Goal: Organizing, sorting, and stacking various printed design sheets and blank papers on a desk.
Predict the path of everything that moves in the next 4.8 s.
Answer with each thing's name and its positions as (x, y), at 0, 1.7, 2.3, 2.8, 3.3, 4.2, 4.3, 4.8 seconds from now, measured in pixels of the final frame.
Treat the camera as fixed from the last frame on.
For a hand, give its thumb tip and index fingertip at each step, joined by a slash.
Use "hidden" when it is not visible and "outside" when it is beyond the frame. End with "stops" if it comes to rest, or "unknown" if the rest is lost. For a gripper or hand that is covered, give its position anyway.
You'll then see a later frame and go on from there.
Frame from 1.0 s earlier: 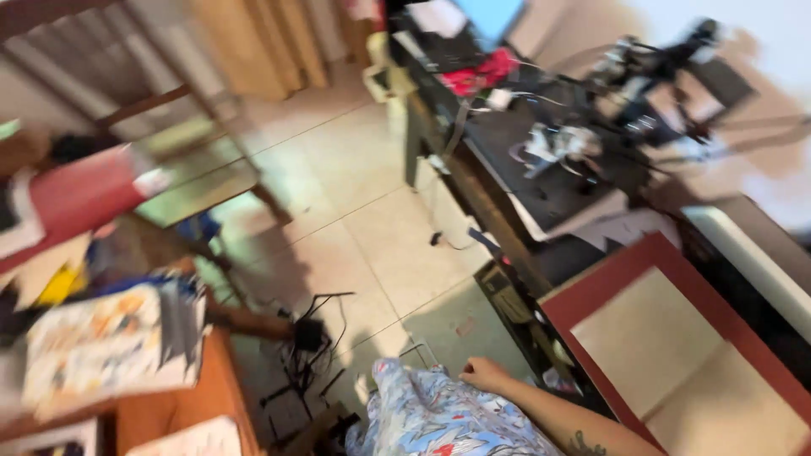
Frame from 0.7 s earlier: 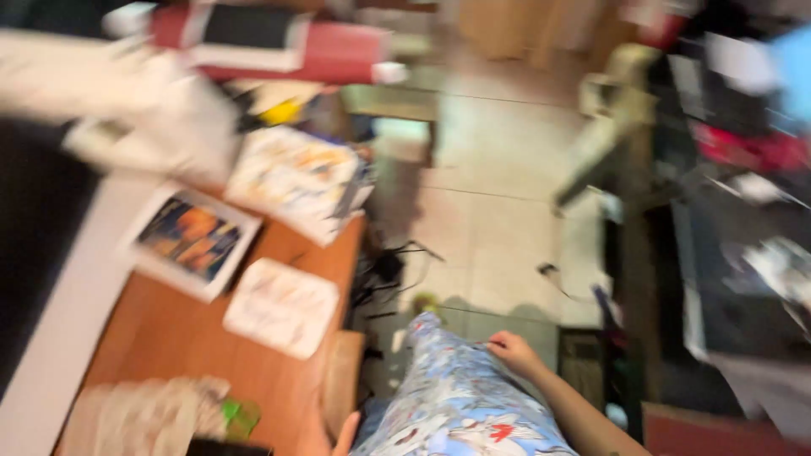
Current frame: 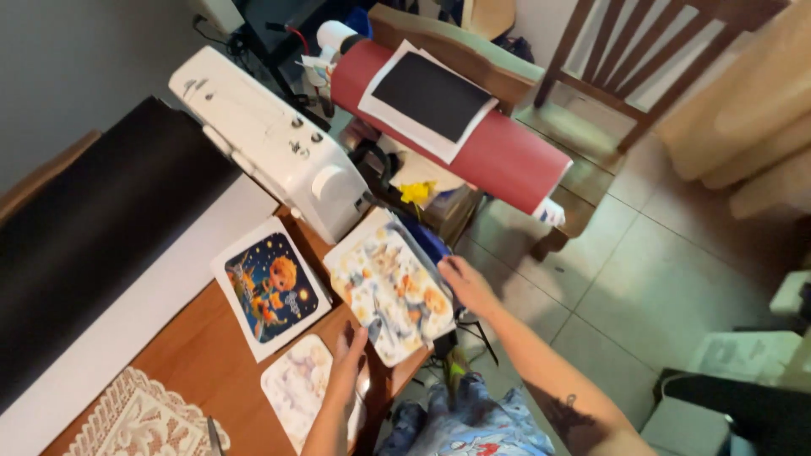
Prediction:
white sheet with black reverse side: (431, 96) (416, 55) (301, 372) outside outside outside stops
pastel printed sheet with blue backing: (302, 388) (302, 388) (302, 388) (302, 388) (302, 388) (293, 412) (300, 408) outside
left hand: (363, 329)/(347, 323) (313, 437)/(317, 415) (271, 429)/(257, 396) outside outside outside outside outside
right hand: (442, 265)/(442, 264) (474, 59)/(468, 47) (365, 343)/(360, 322) outside outside (301, 427)/(327, 390) (311, 420)/(335, 385) outside

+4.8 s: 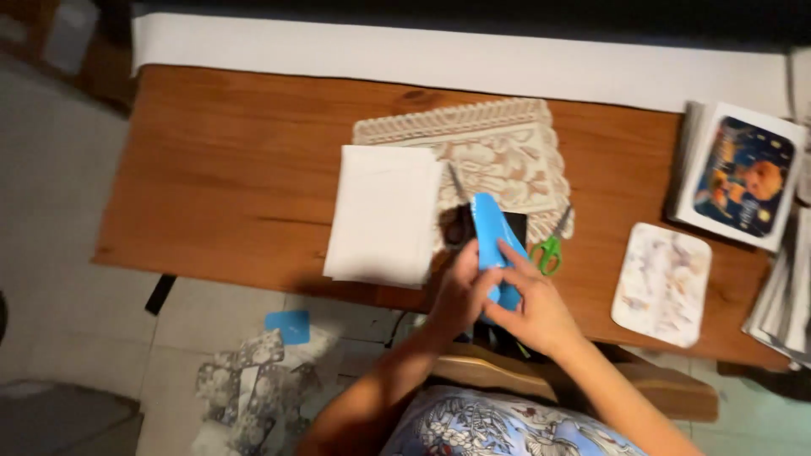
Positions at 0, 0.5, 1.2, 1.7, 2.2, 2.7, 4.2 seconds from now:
pastel printed sheet with blue backing: (497, 248) (386, 221) (380, 210) (630, 242) (675, 276) (666, 283) (666, 283)
left hand: (498, 271)/(494, 241) (345, 220)/(336, 209) (347, 218)/(336, 205) (389, 223)/(362, 195) (400, 221)/(372, 194) (363, 193)/(336, 195) (352, 210)/(356, 198)
right hand: (487, 305)/(490, 281) (411, 219)/(423, 223) (412, 213)/(421, 218) (671, 262)/(684, 258) (631, 270)/(646, 264) (451, 241)/(464, 226) (405, 210)/(447, 204)

